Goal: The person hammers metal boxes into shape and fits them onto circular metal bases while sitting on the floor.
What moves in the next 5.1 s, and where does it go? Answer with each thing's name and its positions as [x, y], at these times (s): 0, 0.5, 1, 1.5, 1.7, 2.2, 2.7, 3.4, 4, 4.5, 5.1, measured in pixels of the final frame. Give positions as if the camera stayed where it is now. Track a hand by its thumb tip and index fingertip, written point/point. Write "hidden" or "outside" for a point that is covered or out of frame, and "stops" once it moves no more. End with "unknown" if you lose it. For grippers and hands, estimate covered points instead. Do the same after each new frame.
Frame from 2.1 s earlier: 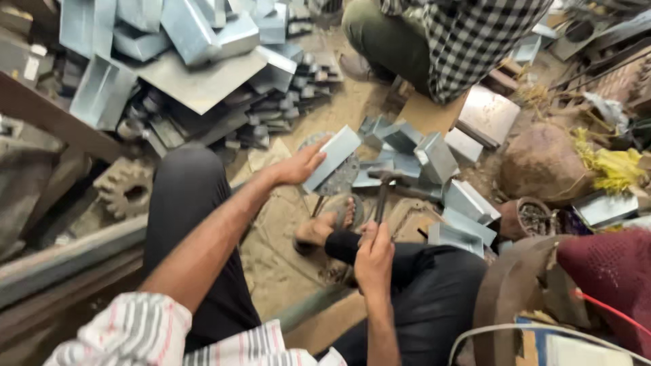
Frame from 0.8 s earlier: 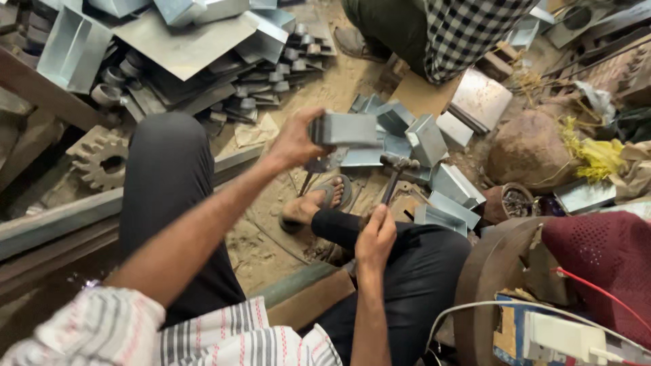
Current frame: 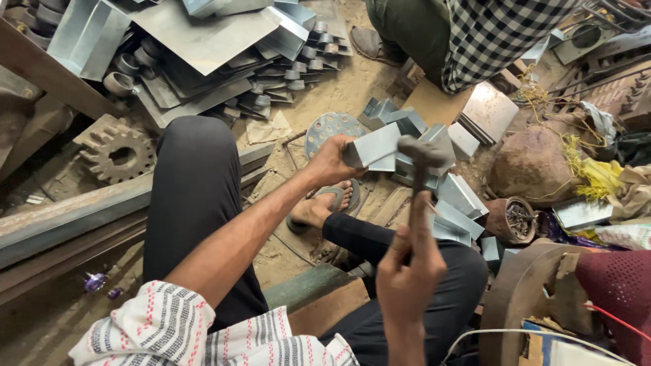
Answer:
galvanized open metal box: [372, 146] [376, 143] [374, 146] [375, 142] [372, 144] [316, 162] [320, 161] [319, 163] [321, 163] [339, 181] [354, 208]
ball-peen hammer: [419, 188] [429, 200] [396, 182] [370, 168] [391, 180] [393, 207] [381, 207] [429, 208] [396, 210] [398, 211] [388, 211]
left hand: [366, 171]/[366, 160] [367, 168]/[365, 159] [366, 170]/[362, 163] [364, 168]/[356, 163] [367, 167]/[362, 158] [340, 173]/[346, 139] [347, 173]/[350, 135] [340, 175]/[351, 142] [346, 170]/[344, 131] [372, 175]/[361, 155] [379, 184]/[375, 191]
right hand: [400, 226]/[422, 195] [407, 235]/[428, 206] [387, 221]/[401, 185] [377, 207]/[380, 169] [383, 212]/[399, 183] [383, 230]/[398, 209] [374, 227]/[387, 203] [402, 233]/[431, 213] [381, 220]/[378, 220] [371, 217]/[382, 212] [357, 212]/[384, 205]

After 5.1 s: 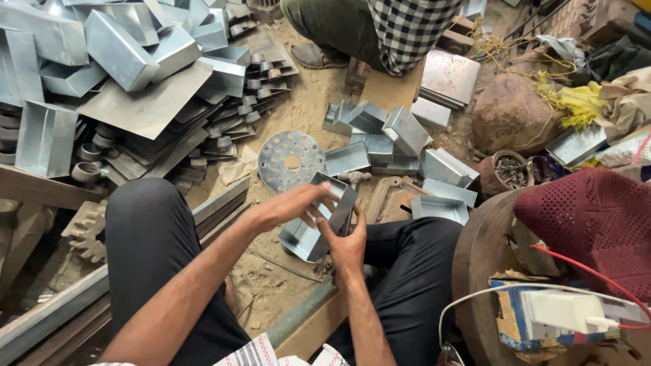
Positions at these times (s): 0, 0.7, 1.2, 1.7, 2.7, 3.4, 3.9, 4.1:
galvanized open metal box: [317, 217] [278, 183] [280, 182] [288, 188] [316, 192] [298, 156] [294, 150] [294, 151]
ball-peen hammer: [352, 208] [342, 202] [329, 201] [356, 205] [360, 200] [364, 201] [366, 183] [318, 193]
left hand: [328, 187]/[335, 193] [266, 165]/[265, 161] [268, 164]/[268, 162] [278, 171]/[277, 172] [301, 166]/[317, 179] [312, 185]/[283, 127] [304, 182]/[275, 126] [303, 181]/[275, 128]
right hand: [320, 220]/[349, 203] [341, 220]/[346, 195] [334, 224]/[335, 193] [338, 216]/[347, 211] [337, 216]/[347, 205] [356, 219]/[366, 200] [358, 225]/[367, 195] [332, 231]/[321, 192]

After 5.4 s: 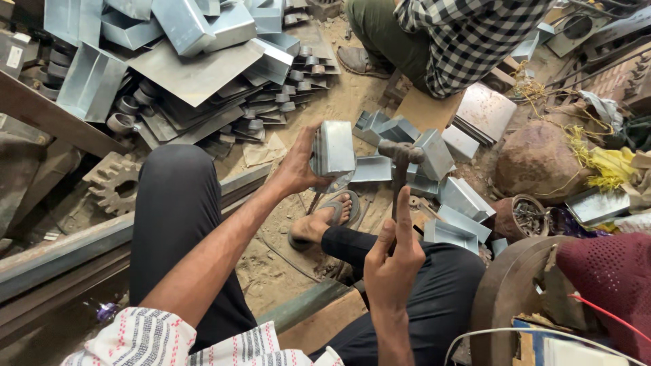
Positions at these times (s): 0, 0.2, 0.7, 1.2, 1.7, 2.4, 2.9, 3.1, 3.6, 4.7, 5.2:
galvanized open metal box: [334, 150] [332, 150] [332, 152] [336, 153] [344, 155] [356, 151] [357, 153] [341, 158] [343, 172] [340, 153] [341, 155]
ball-peen hammer: [399, 190] [388, 173] [377, 152] [367, 195] [357, 204] [364, 205] [369, 205] [381, 202] [402, 188] [425, 202] [423, 210]
left hand: [332, 182]/[323, 122] [332, 182]/[322, 122] [333, 183]/[321, 124] [335, 183]/[320, 127] [341, 182]/[329, 131] [353, 179]/[337, 127] [354, 182]/[343, 130] [349, 171]/[330, 140] [328, 138]/[346, 165] [332, 186]/[325, 129] [333, 187]/[325, 130]
right hand: [389, 219]/[407, 187] [380, 208]/[397, 176] [372, 185]/[381, 147] [365, 210]/[373, 193] [352, 218]/[361, 198] [360, 202]/[366, 197] [364, 214]/[363, 216] [374, 216]/[367, 226] [371, 196]/[383, 196] [405, 236]/[421, 204] [394, 239]/[413, 206]

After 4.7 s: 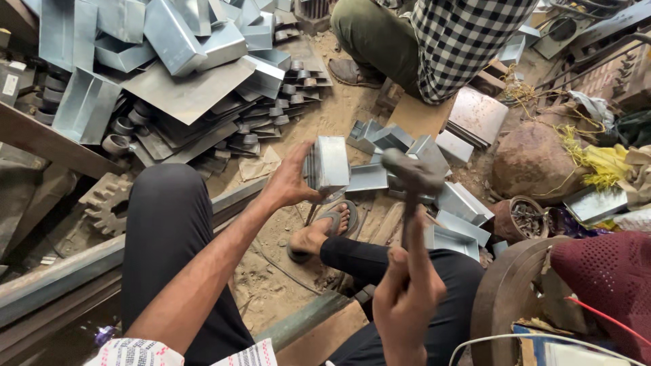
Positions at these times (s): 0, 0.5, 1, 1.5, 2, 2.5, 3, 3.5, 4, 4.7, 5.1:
galvanized open metal box: [328, 165] [329, 167] [328, 164] [329, 166] [329, 167] [326, 167] [307, 161] [298, 171] [310, 184] [304, 179] [308, 179]
ball-peen hammer: [410, 213] [408, 222] [400, 236] [393, 218] [395, 214] [379, 210] [380, 208] [373, 201] [380, 211] [460, 202] [377, 200]
left hand: [321, 198]/[312, 141] [322, 199]/[312, 142] [326, 197]/[319, 141] [325, 198]/[318, 140] [327, 197]/[321, 142] [321, 198]/[315, 139] [324, 195]/[319, 129] [314, 195]/[315, 141] [322, 195]/[320, 159] [309, 172]/[314, 165] [312, 173]/[318, 165]
right hand: [392, 248]/[405, 215] [382, 251]/[397, 218] [381, 254]/[393, 228] [384, 242]/[400, 217] [388, 245]/[406, 218] [378, 232]/[395, 208] [376, 225]/[373, 227] [359, 215]/[363, 210] [372, 226]/[364, 228] [408, 216]/[402, 212] [368, 219]/[368, 222]

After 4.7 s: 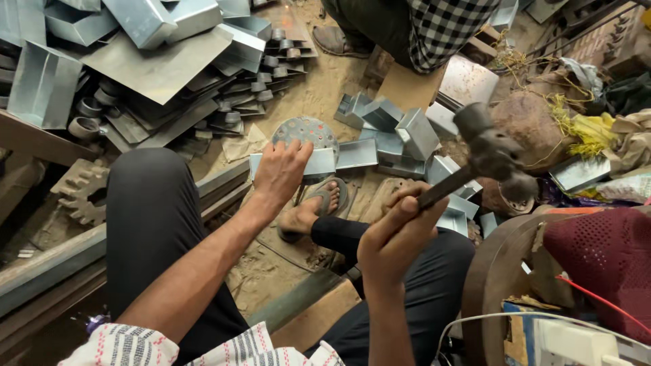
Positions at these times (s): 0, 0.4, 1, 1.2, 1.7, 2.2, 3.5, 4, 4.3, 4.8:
galvanized open metal box: [293, 166] [297, 165] [293, 166] [294, 169] [300, 194] [309, 156] [311, 138] stops
ball-peen hammer: [450, 185] [367, 185] [359, 181] [381, 195] [378, 208] [364, 205] [347, 188] [334, 186] [366, 189] [375, 196]
left hand: [298, 158]/[303, 151] [302, 160]/[307, 151] [298, 160]/[305, 150] [304, 170]/[308, 150] [320, 200]/[311, 164] [330, 173]/[303, 125] [323, 166]/[294, 116] [322, 166]/[294, 114] [322, 168]/[293, 117] [323, 171]/[297, 118]
right hand: [398, 200]/[392, 196] [359, 204]/[359, 207] [357, 197]/[359, 197] [370, 216]/[362, 223] [370, 226]/[357, 231] [359, 226]/[370, 203] [343, 221]/[356, 186] [341, 218]/[350, 184] [353, 229]/[359, 194] [354, 228]/[367, 199]

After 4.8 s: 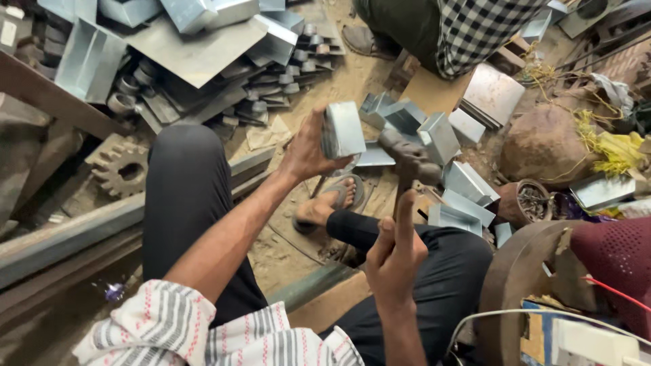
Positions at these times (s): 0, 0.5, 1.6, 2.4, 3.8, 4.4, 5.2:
galvanized open metal box: [343, 131] [339, 131] [332, 149] [320, 148] [307, 146] [307, 147] [338, 131]
ball-peen hammer: [405, 188] [413, 179] [381, 199] [366, 182] [376, 175] [385, 175] [395, 221]
left hand: [349, 162]/[329, 108] [347, 160]/[326, 107] [346, 147]/[326, 107] [336, 177]/[341, 120] [319, 174]/[327, 116] [320, 173]/[328, 115] [349, 156]/[316, 93]
right hand: [379, 218]/[398, 189] [389, 209]/[411, 179] [375, 215]/[388, 187] [363, 197]/[370, 193] [364, 197]/[367, 192] [363, 193]/[366, 192] [387, 241]/[401, 213]

